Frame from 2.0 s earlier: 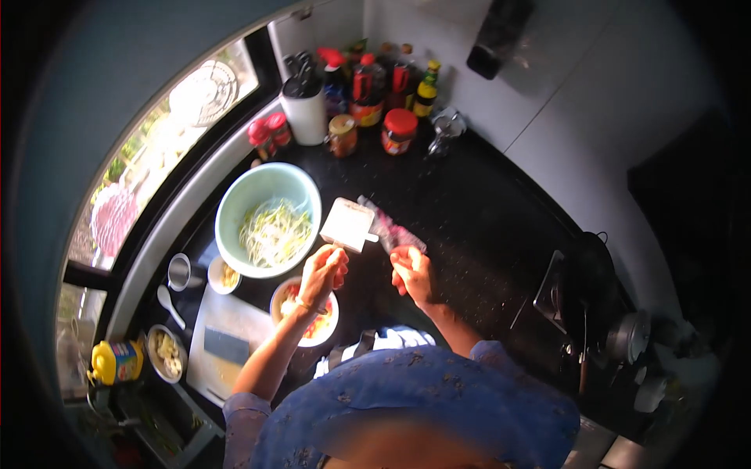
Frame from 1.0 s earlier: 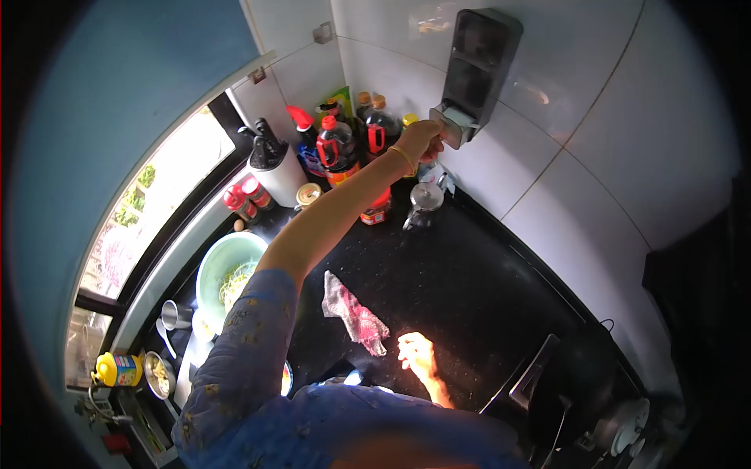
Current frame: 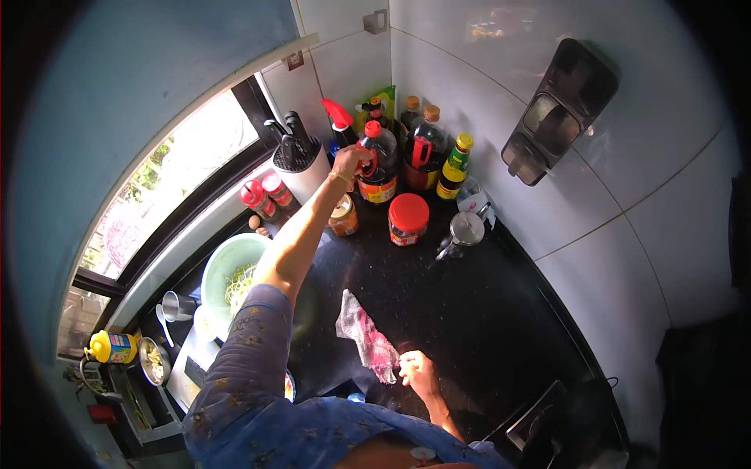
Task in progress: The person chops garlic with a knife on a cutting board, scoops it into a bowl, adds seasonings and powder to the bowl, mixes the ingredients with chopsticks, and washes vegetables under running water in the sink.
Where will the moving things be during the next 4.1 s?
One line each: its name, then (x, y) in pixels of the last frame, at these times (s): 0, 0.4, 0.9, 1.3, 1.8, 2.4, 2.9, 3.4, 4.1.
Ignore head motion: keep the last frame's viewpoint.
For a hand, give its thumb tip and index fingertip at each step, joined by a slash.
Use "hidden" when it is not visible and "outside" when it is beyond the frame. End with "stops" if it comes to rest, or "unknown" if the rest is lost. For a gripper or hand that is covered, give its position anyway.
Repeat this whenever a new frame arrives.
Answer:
large soy sauce jug with red cap and handle: (377, 164) (380, 152) (223, 242) (192, 394) (217, 429) (217, 421) (216, 418) (206, 400) (354, 145)
left hand: (371, 154)/(367, 154) (368, 134)/(366, 138) (143, 240)/(168, 247) (170, 390)/(176, 397) (215, 425)/(218, 429) (221, 412)/(221, 417) (214, 415)/(218, 419) (177, 410)/(186, 411) (329, 112)/(336, 119)
right hand: (403, 363)/(402, 360) (398, 366)/(396, 362) (347, 376)/(345, 373) (296, 399)/(295, 395) (294, 410)/(295, 407) (303, 406)/(305, 404) (307, 404)/(307, 402) (307, 395)/(309, 392) (403, 361)/(403, 360)

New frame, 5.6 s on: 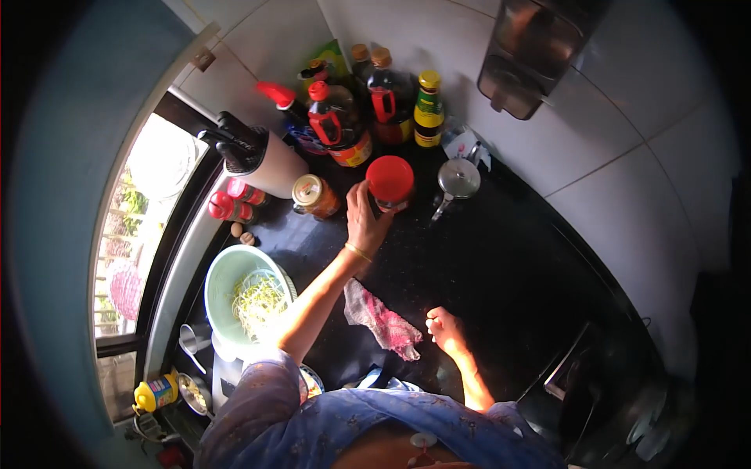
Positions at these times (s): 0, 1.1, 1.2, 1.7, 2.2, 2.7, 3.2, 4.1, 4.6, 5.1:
slim dark glass sauce bottle: (317, 75) (324, 78) (319, 72) (196, 130) (249, 408) (338, 416) (345, 425) (344, 418) stops
left hand: (387, 213)/(369, 180) (322, 72)/(314, 65) (316, 61)/(307, 55) (143, 80)/(143, 69) (198, 449)/(169, 410) (265, 452)/(265, 441) (289, 458)/(287, 449) (300, 457)/(294, 447) stops
right hand: (428, 322)/(430, 316) (437, 312)/(438, 308) (437, 315)/(437, 311) (357, 319)/(368, 288) (271, 405)/(265, 382) (350, 448)/(329, 417) (353, 452)/(333, 423) (349, 450)/(334, 420) (343, 452)/(331, 423) (342, 450)/(334, 423)

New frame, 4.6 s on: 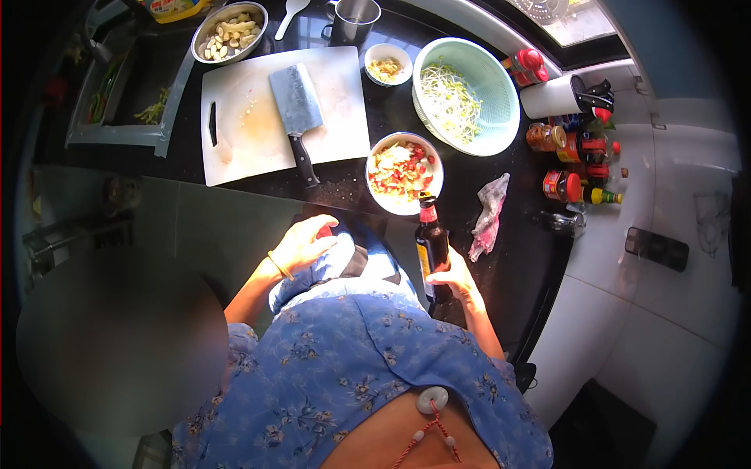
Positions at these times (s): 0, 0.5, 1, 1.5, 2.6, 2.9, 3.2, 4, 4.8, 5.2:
slim dark glass sauce bottle: (432, 249) (433, 247) (449, 237) (524, 215) (653, 155) (622, 143) (611, 141) (604, 133) hidden hidden
left hand: (332, 243)/(334, 226) (328, 240)/(331, 224) (331, 234)/(331, 217) (484, 224)/(499, 200) (667, 155)/(667, 149) (633, 148)/(632, 142) (619, 149)/(615, 142) (603, 142)/(603, 136) (615, 154)/(618, 143) (446, 143)/(445, 121)
right hand: (429, 281)/(429, 243) (429, 278)/(430, 244) (437, 270)/(444, 233) (497, 243)/(520, 211) (552, 221)/(556, 215) (539, 232)/(539, 228) (539, 236)/(539, 232) (536, 235)/(537, 232) (500, 201)/(497, 194) (433, 194)/(425, 188)

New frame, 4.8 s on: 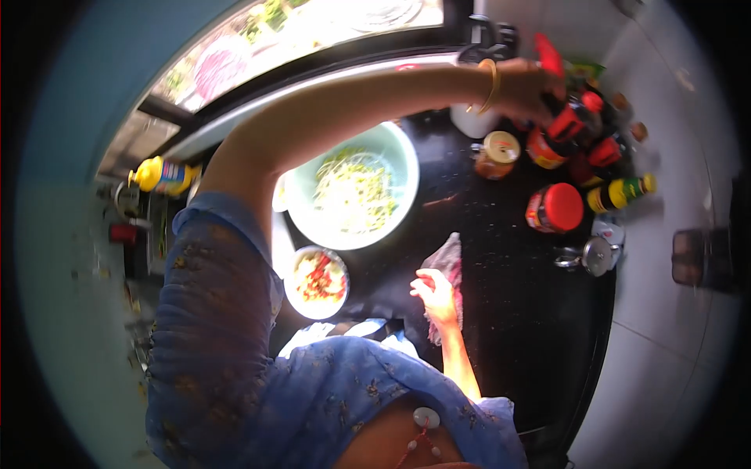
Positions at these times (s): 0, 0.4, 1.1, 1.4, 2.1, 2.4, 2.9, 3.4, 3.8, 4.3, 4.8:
bowl of cucumber, chili and garlic: (316, 281) (313, 282) (247, 296) (199, 300) (157, 367) (156, 386) (162, 399) (159, 402) stops
clear plastic jar of white powder: hidden hidden hidden hidden hidden (160, 421) (160, 421) (160, 421) (157, 418) (144, 428) (165, 432)
clear round jar lid: hidden hidden hidden hidden hidden hidden (155, 422) (155, 422) (152, 420) (140, 431) (159, 434)
left hand: (546, 129)/(553, 99) (257, 275)/(262, 253) (207, 339)/(207, 328) (178, 337)/(182, 327) (153, 383)/(158, 381) (155, 405)/(159, 404) (162, 423)/(166, 423) (155, 424)/(154, 428) (154, 419)/(150, 420) (143, 431)/(136, 432) (162, 435)/(153, 431)
right hand: (416, 283)/(418, 273) (326, 298)/(340, 288) (242, 321)/(245, 312) (194, 312)/(196, 306) (151, 361)/(154, 361) (150, 382)/(153, 383) (159, 397)/(162, 397) (158, 400)/(161, 400) (164, 417)/(168, 414) (164, 421)/(166, 419) (157, 432)/(153, 427)

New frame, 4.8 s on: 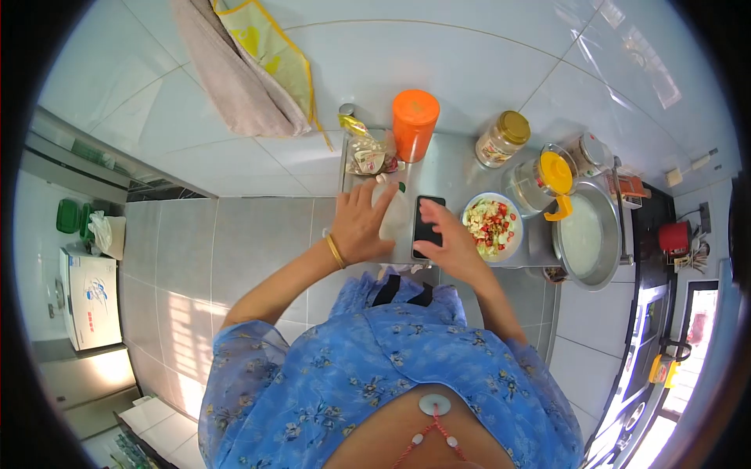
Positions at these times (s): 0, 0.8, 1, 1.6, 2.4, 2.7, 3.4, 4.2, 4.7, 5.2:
clear plastic jar of white powder: (383, 219) (384, 210) (420, 232) (409, 253) (381, 288) (384, 272) (431, 276) (466, 290) (455, 277) (439, 278)
clear round jar lid: (381, 211) (402, 191) (466, 207) (452, 235) (385, 215) stops
metal spoon: hidden hidden hidden hidden (393, 288) (404, 270) hidden hidden (528, 274) (533, 241)
left hand: (386, 241)/(395, 182) (353, 266)/(354, 252) (356, 247)/(381, 240) (361, 260)/(376, 241) (323, 280)/(358, 270) (327, 277)/(356, 266) (389, 265)/(404, 253) (434, 285)/(440, 267) (412, 282)/(431, 271) (401, 286)/(423, 278)
right hand: (419, 246)/(425, 202) (390, 219)/(399, 163) (440, 232)/(458, 178) (440, 276)/(432, 203) (376, 240)/(375, 198) (411, 211)/(412, 196) (474, 281)/(474, 276) (510, 283)/(505, 282) (560, 275)/(555, 268) (558, 248)/(555, 242)

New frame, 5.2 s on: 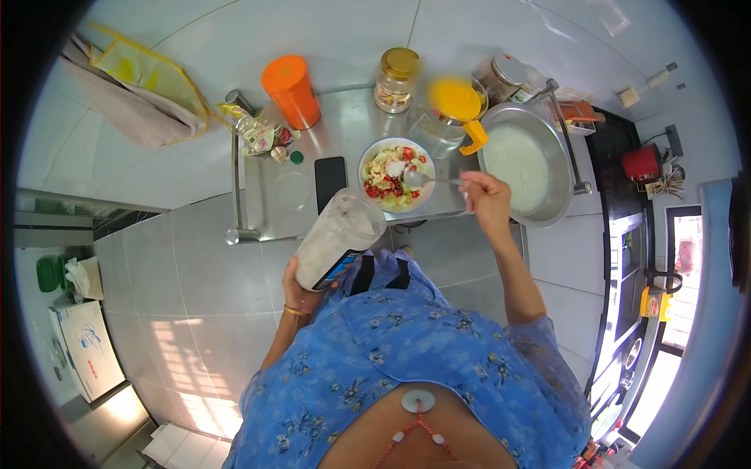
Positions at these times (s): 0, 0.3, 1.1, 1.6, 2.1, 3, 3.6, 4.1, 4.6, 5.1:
bowl of cucumber, chili and garlic: (397, 175) (397, 175) (397, 175) (397, 175) (397, 175) (397, 175) (397, 175) (393, 174) (495, 229) (626, 245)
clear plastic jar of white powder: (338, 240) (340, 238) (268, 293) (278, 256) (280, 224) (238, 94) (254, 94) (254, 94) hidden hidden
clear round jar lid: (289, 191) (289, 191) (293, 196) (261, 195) (262, 197) (232, 81) (249, 85) (249, 85) hidden hidden
metal spoon: (433, 179) (417, 195) (276, 281) (266, 239) hidden hidden hidden hidden hidden hidden
left hand: (290, 256)/(319, 243) (287, 254)/(313, 242) (271, 283)/(281, 266) (227, 284)/(254, 265) (234, 243)/(270, 231) (227, 237)/(248, 223) (303, 206)/(318, 201) (384, 203)/(382, 198) (462, 253)/(467, 231) (613, 249)/(614, 239)
right hand: (467, 182)/(463, 176) (468, 195)/(462, 186) (287, 214)/(268, 179) (254, 228)/(233, 176) (263, 238)/(209, 187) (220, 105)/(204, 71) (239, 110)/(240, 77) (494, 272)/(500, 256) (569, 307)/(570, 299) (636, 271)/(635, 266)

